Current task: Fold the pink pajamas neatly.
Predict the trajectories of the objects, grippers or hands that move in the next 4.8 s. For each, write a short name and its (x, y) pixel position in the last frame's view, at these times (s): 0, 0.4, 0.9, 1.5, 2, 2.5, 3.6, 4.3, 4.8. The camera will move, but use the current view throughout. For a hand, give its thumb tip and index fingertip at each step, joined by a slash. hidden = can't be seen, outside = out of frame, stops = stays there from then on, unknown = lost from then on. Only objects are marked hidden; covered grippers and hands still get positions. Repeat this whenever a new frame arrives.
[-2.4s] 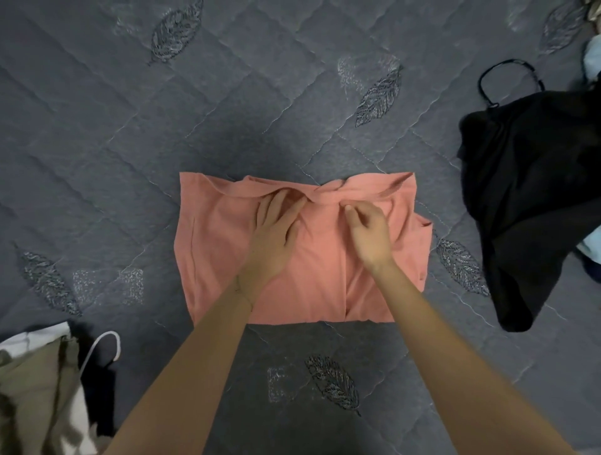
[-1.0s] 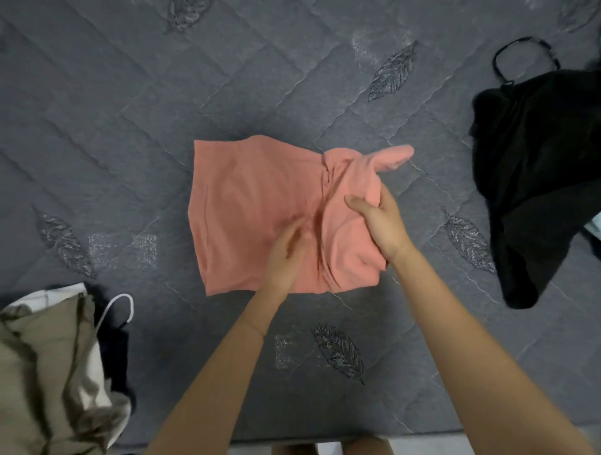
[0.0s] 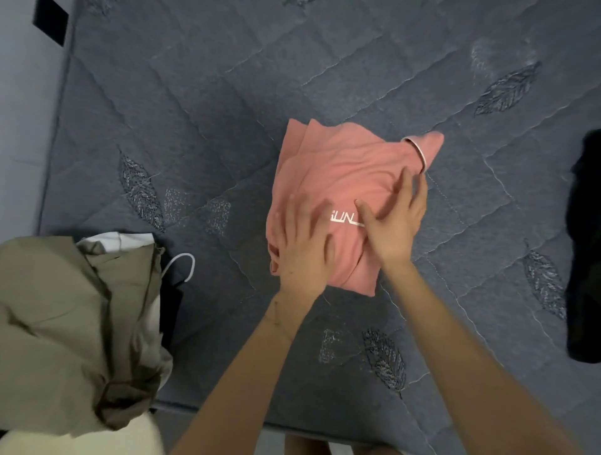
pink pajama top with white lettering: (333, 199) (337, 200) (344, 209) (332, 240) (328, 240) (309, 275) outside (0, 358) outside
left hand: (329, 238)/(326, 203) (339, 256)/(319, 215) (303, 241)/(294, 229) (283, 248)/(242, 241) (307, 270)/(262, 249) (268, 291)/(213, 249) outside outside outside
right hand: (357, 202)/(406, 171) (356, 198)/(415, 172) (374, 208)/(399, 193) (385, 246)/(456, 218) (350, 236)/(382, 207) (354, 263)/(367, 234) outside (20, 374)/(95, 330) outside/(34, 399)

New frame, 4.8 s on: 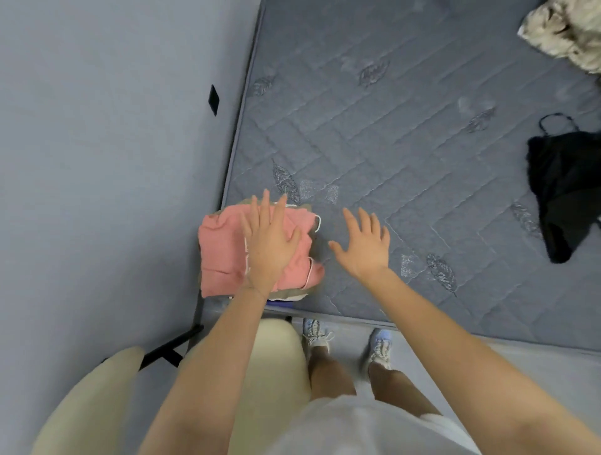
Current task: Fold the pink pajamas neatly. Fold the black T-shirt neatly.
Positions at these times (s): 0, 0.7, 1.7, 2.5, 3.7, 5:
black shorts with yellow print: (566, 183) (566, 183) (566, 183) (566, 183) (598, 196) (469, 212)
left hand: (298, 228)/(284, 196) (577, 272)/(566, 229) outside outside outside (505, 180)/(495, 183)
right hand: (333, 239)/(349, 207) (600, 291)/outside outside outside outside (540, 196)/(561, 210)

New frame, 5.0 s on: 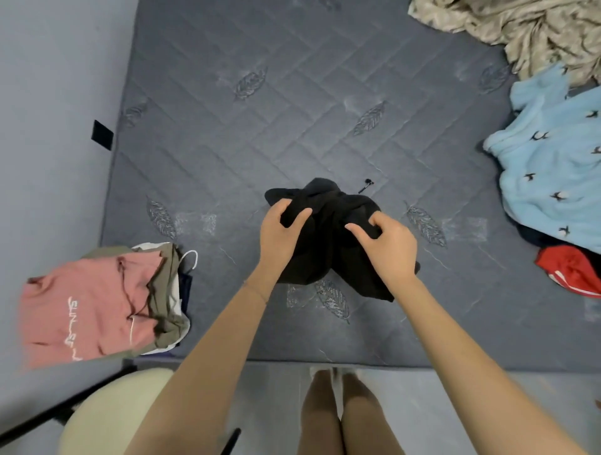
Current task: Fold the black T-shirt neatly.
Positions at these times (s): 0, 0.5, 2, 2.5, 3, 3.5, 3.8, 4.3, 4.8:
black shorts with yellow print: (331, 235) (333, 263) (295, 225) (275, 198) (255, 198) (240, 198) (242, 192) (261, 192) (281, 190)
left hand: (309, 210)/(303, 213) (297, 237)/(290, 241) (245, 172)/(243, 168) (183, 114)/(182, 111) (128, 73)/(129, 68) (64, 78)/(60, 70) (64, 91)/(67, 89) (137, 122)/(130, 118) (244, 117)/(231, 105)
right hand: (349, 225)/(375, 239) (351, 243)/(360, 234) (328, 193)/(349, 211) (319, 183)/(347, 202) (334, 207)/(375, 220) (339, 204)/(373, 213) (350, 167)/(395, 185) (319, 111)/(333, 113) (261, 107)/(260, 102)

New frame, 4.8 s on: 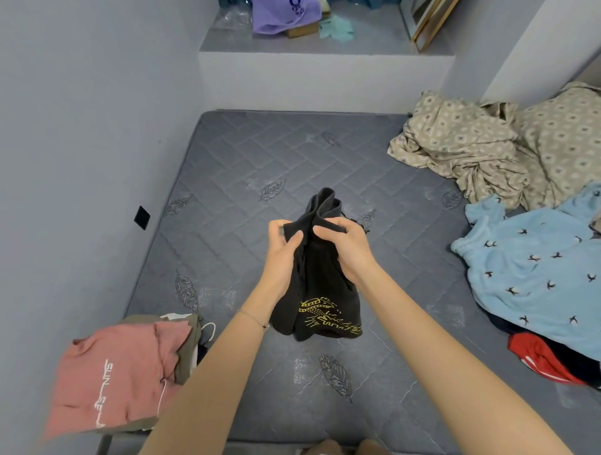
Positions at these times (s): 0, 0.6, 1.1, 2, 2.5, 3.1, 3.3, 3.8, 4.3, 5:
black shorts with yellow print: (319, 277) (329, 278) (338, 286) (332, 334) (356, 345) (353, 339) (347, 339) (352, 337) (363, 332) (358, 330)
left hand: (302, 233)/(296, 226) (329, 243)/(333, 235) (303, 243)/(306, 238) (328, 273)/(321, 256) (333, 328)/(326, 313) (304, 344)/(285, 332) (286, 352)/(271, 354) (315, 334)/(308, 322) (322, 330)/(302, 320) (305, 357)/(302, 355)
right hand: (315, 229)/(313, 225) (336, 210)/(335, 229) (341, 256)/(340, 245) (353, 292)/(353, 287) (392, 326)/(396, 321) (362, 341)/(367, 315) (345, 352)/(351, 324) (309, 359)/(319, 323) (335, 314)/(343, 328) (333, 327)/(340, 308)

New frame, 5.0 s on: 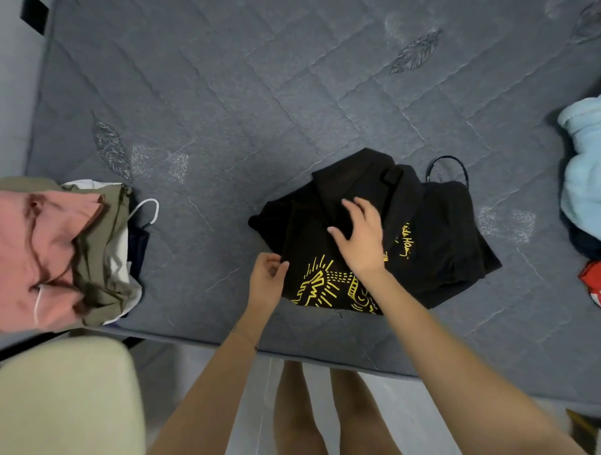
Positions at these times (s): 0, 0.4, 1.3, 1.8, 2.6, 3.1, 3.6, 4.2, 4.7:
black shorts with yellow print: (371, 236) (361, 242) (357, 242) (359, 242) (368, 248) (361, 251) (353, 253) (352, 249) (355, 256)
left hand: (284, 263)/(280, 259) (256, 320)/(257, 321) (246, 221)/(236, 203) (319, 223)/(315, 191) (305, 186)/(301, 186) (268, 229)/(263, 229) (236, 243)/(240, 246) (252, 275)/(248, 262) (266, 310)/(259, 327)
right hand: (332, 227)/(347, 200) (286, 276)/(292, 246) (300, 245)/(310, 205) (369, 223)/(397, 187) (326, 238)/(330, 195) (352, 266)/(365, 240) (341, 275)/(363, 249) (333, 285)/(334, 274) (336, 304)/(342, 309)

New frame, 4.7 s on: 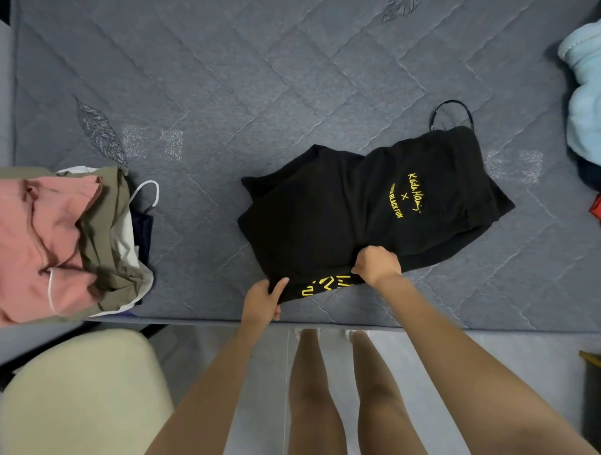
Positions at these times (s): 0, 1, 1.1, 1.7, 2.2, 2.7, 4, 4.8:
black shorts with yellow print: (366, 214) (378, 206) (378, 206) (384, 203) (378, 206) (339, 217) (306, 224) (305, 221)
left hand: (283, 278)/(278, 295) (380, 221)/(370, 186) (388, 221)/(379, 185) (416, 218)/(404, 178) (407, 224)/(397, 180) (324, 178)/(331, 184) (300, 237)/(274, 202) (330, 296)/(313, 247)
right hand: (354, 265)/(360, 268) (433, 199)/(473, 166) (437, 198)/(481, 167) (483, 183)/(504, 174) (456, 185)/(470, 182) (338, 214)/(343, 184) (312, 236)/(321, 193) (334, 235)/(351, 228)

